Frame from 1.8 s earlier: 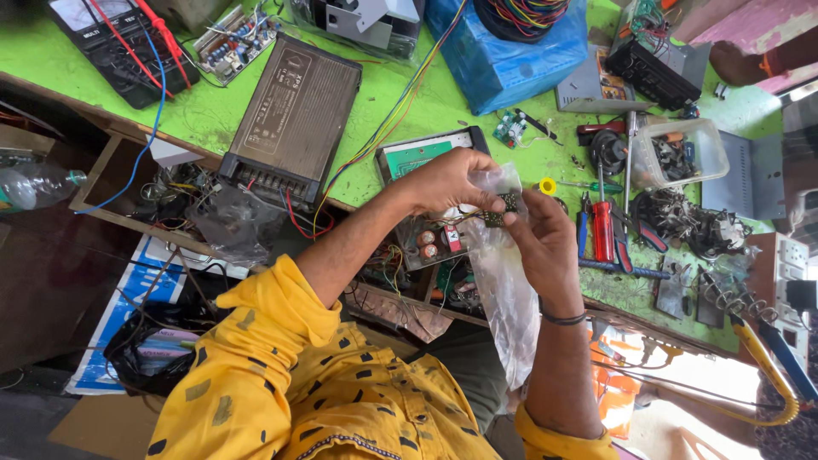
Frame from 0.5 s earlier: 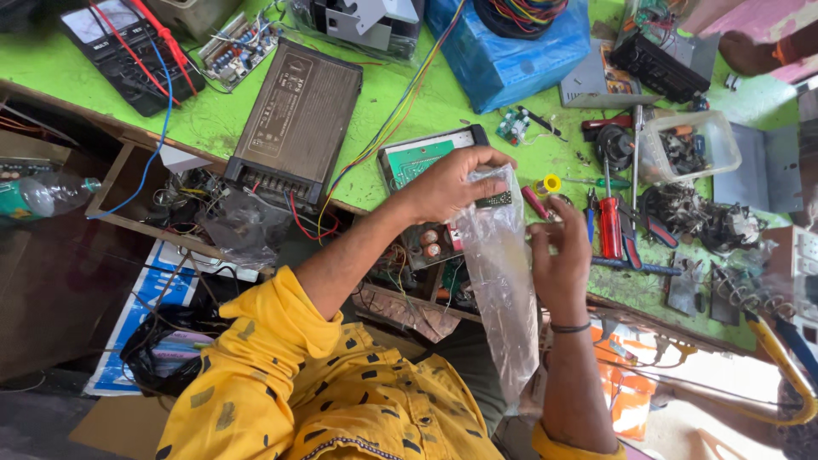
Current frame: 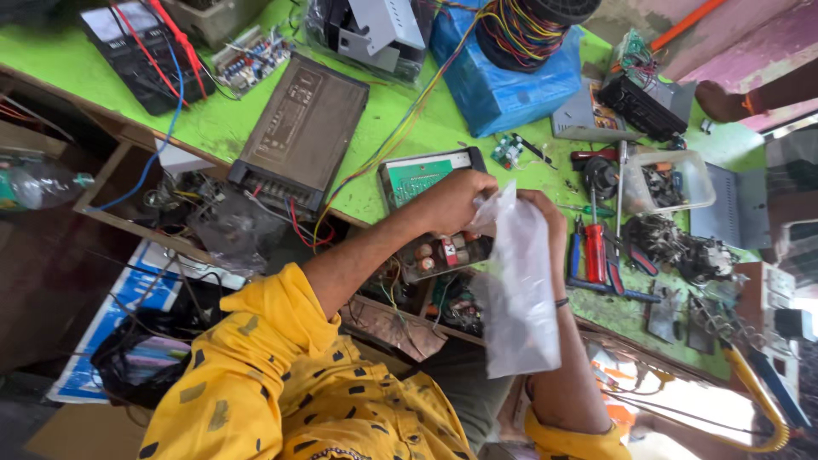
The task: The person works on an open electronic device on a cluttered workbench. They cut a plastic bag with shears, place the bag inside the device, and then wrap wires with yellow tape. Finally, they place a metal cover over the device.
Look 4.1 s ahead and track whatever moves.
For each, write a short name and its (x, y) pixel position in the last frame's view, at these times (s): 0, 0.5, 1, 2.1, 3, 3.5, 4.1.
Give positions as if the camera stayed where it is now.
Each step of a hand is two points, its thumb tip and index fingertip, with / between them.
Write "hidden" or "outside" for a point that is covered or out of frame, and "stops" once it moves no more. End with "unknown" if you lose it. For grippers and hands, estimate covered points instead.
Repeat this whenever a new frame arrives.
clear plastic bag: (519, 281) (557, 291) (552, 256) (516, 205) (490, 242) (515, 208) (509, 157)
left hand: (488, 216)/(495, 209) (505, 191)/(500, 177) (490, 205)/(498, 200) (494, 205)/(501, 161) (497, 173)/(481, 158) (491, 205)/(492, 198) (489, 203)/(485, 175)
right hand: (517, 215)/(522, 197) (572, 233)/(595, 214) (494, 206)/(502, 197) (484, 242)/(503, 206) (527, 227)/(532, 209) (497, 208)/(502, 190) (518, 224)/(560, 205)

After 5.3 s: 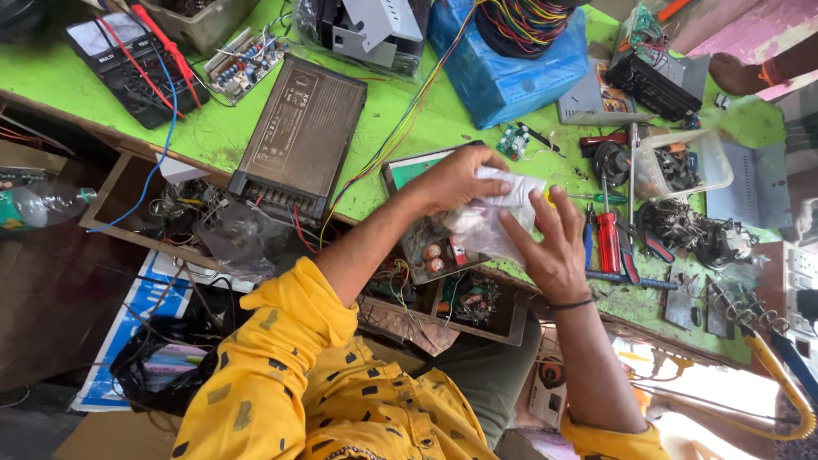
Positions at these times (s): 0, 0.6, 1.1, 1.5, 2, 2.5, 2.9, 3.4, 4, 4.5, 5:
clear plastic bag: (496, 211) (496, 200) (481, 211) (475, 223) (450, 240) (444, 235) (432, 239) (425, 246) (435, 243) (430, 245) (416, 242)
yellow-handled soldering iron: (755, 344) (755, 344) (755, 344) (755, 344) (755, 344) (755, 344) (755, 344) (755, 344) (602, 334) (485, 327) (510, 326)
left hand: (519, 188)/(514, 174) (496, 202)/(493, 196) (479, 198)/(476, 206) (480, 217)/(475, 212) (435, 225)/(435, 225) (441, 238)/(444, 232) (441, 277)/(445, 241) (426, 280)/(432, 251) (436, 277)/(436, 211) (429, 287)/(431, 212) (422, 269)/(419, 209)
right hand: (523, 225)/(520, 215) (507, 186)/(511, 181) (513, 186)/(519, 219) (490, 198)/(484, 198) (453, 263)/(466, 239) (441, 264)/(444, 254) (435, 258)/(451, 242) (666, 351)/(709, 332) (614, 422)/(629, 402) (483, 349)/(489, 317) (500, 348)/(498, 327)

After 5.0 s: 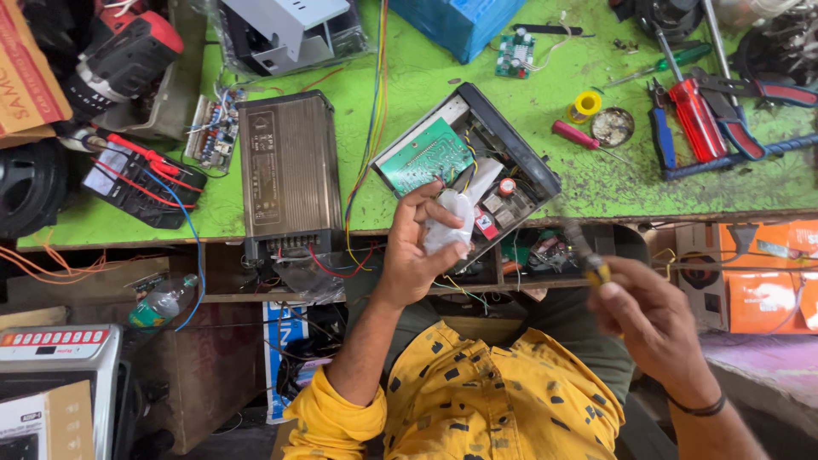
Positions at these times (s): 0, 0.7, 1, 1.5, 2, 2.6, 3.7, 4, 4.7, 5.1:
clear plastic bag: (449, 222) (453, 218) (450, 212) (489, 235) (485, 232) (497, 218) (518, 185) (513, 197) (512, 208) (503, 213)
yellow-handled soldering iron: (596, 270) (551, 290) (618, 274) (612, 273) (685, 262) (589, 302) (592, 164) (573, 175) (556, 184) (625, 287)
left hand: (465, 249)/(439, 185) (464, 256)/(445, 187) (472, 229)/(452, 188) (494, 274)/(497, 221) (488, 256)/(487, 219) (510, 248)/(493, 206) (523, 191)/(527, 168) (522, 197)/(515, 197) (530, 238)/(530, 190) (517, 242)/(516, 192)
right hand: (594, 295)/(584, 271) (562, 314)/(560, 283) (617, 296)/(616, 272) (626, 297)/(624, 263) (668, 283)/(667, 252) (596, 326)/(601, 295) (548, 172)/(547, 175) (542, 193)/(542, 179) (540, 202)/(546, 186) (641, 312)/(644, 274)

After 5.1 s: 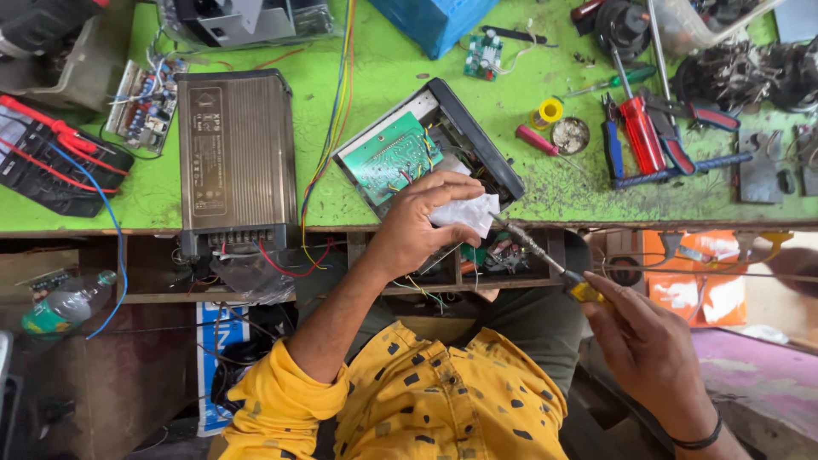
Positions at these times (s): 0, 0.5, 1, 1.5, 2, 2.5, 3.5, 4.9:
clear plastic bag: (467, 213) (465, 211) (474, 210) (473, 213) (474, 210) (459, 163) (452, 160) (455, 124)
yellow-handled soldering iron: (579, 287) (554, 285) (587, 269) (556, 273) (567, 272) (601, 211) (474, 134) (495, 129)
left hand: (480, 243)/(480, 193) (478, 242)/(477, 192) (477, 245)/(484, 189) (472, 229)/(482, 190) (465, 199)/(474, 184) (456, 184)/(462, 140) (450, 168)/(454, 150) (463, 168)/(464, 144)
right hand: (591, 311)/(594, 275) (569, 311)/(565, 276) (595, 294)/(599, 259) (566, 296)/(564, 265) (578, 296)/(579, 263) (569, 237)/(574, 222) (467, 149)/(481, 139) (460, 144)/(471, 144)

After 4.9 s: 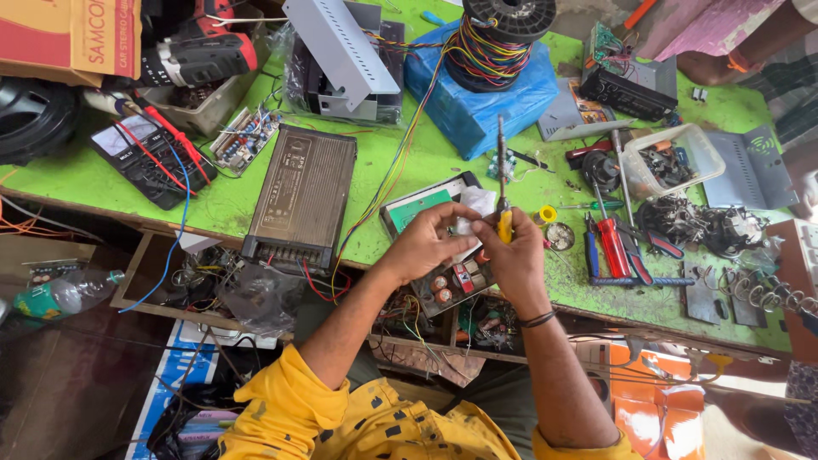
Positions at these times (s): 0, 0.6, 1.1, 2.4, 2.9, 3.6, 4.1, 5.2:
clear plastic bag: (474, 207) (470, 224) (469, 226) (472, 237) (475, 220) (469, 229) (475, 237) (475, 244)
yellow-handled soldering iron: (504, 217) (495, 234) (501, 228) (505, 240) (503, 226) (501, 235) (557, 299) (552, 306)
left hand: (476, 241)/(479, 224) (479, 232)/(482, 231) (479, 236)/(486, 218) (480, 236)/(485, 226) (475, 245)/(483, 227) (479, 258)/(483, 201) (482, 265)/(486, 211) (481, 274)/(482, 221)
right hand: (475, 223)/(483, 225) (477, 244)/(490, 235) (480, 231)/(492, 232) (489, 239)/(498, 229) (483, 240)/(484, 236) (476, 242)/(488, 220) (563, 317)/(564, 286) (557, 325)/(559, 295)

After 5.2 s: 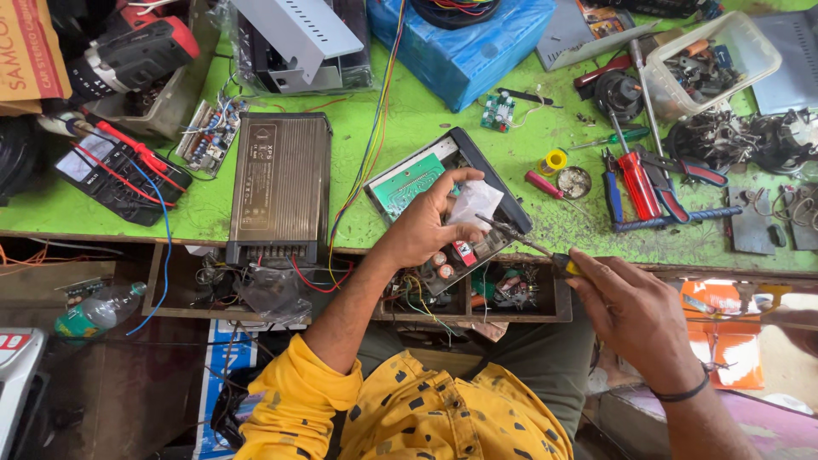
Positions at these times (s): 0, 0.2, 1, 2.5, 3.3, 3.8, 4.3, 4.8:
clear plastic bag: (474, 206) (473, 206) (456, 200) (469, 211) (471, 191) stops
yellow-handled soldering iron: (566, 263) (559, 265) (550, 264) (695, 310) (713, 326) hidden hidden hidden
thin yellow and green device wires: (424, 304) (424, 304) (424, 304) (424, 304) (424, 304) (424, 304) (413, 283) (417, 294)
left hand: (484, 238)/(479, 177) (483, 239)/(481, 177) (464, 237)/(457, 166) (441, 211)/(470, 182) (464, 211)/(474, 194) (375, 304)/(375, 276) (426, 286)/(416, 276) (395, 307)/(395, 287)
right hand: (574, 283)/(573, 250) (564, 285)/(562, 252) (556, 284)/(557, 250) (692, 320)/(703, 309) (717, 342)/(733, 331) unknown

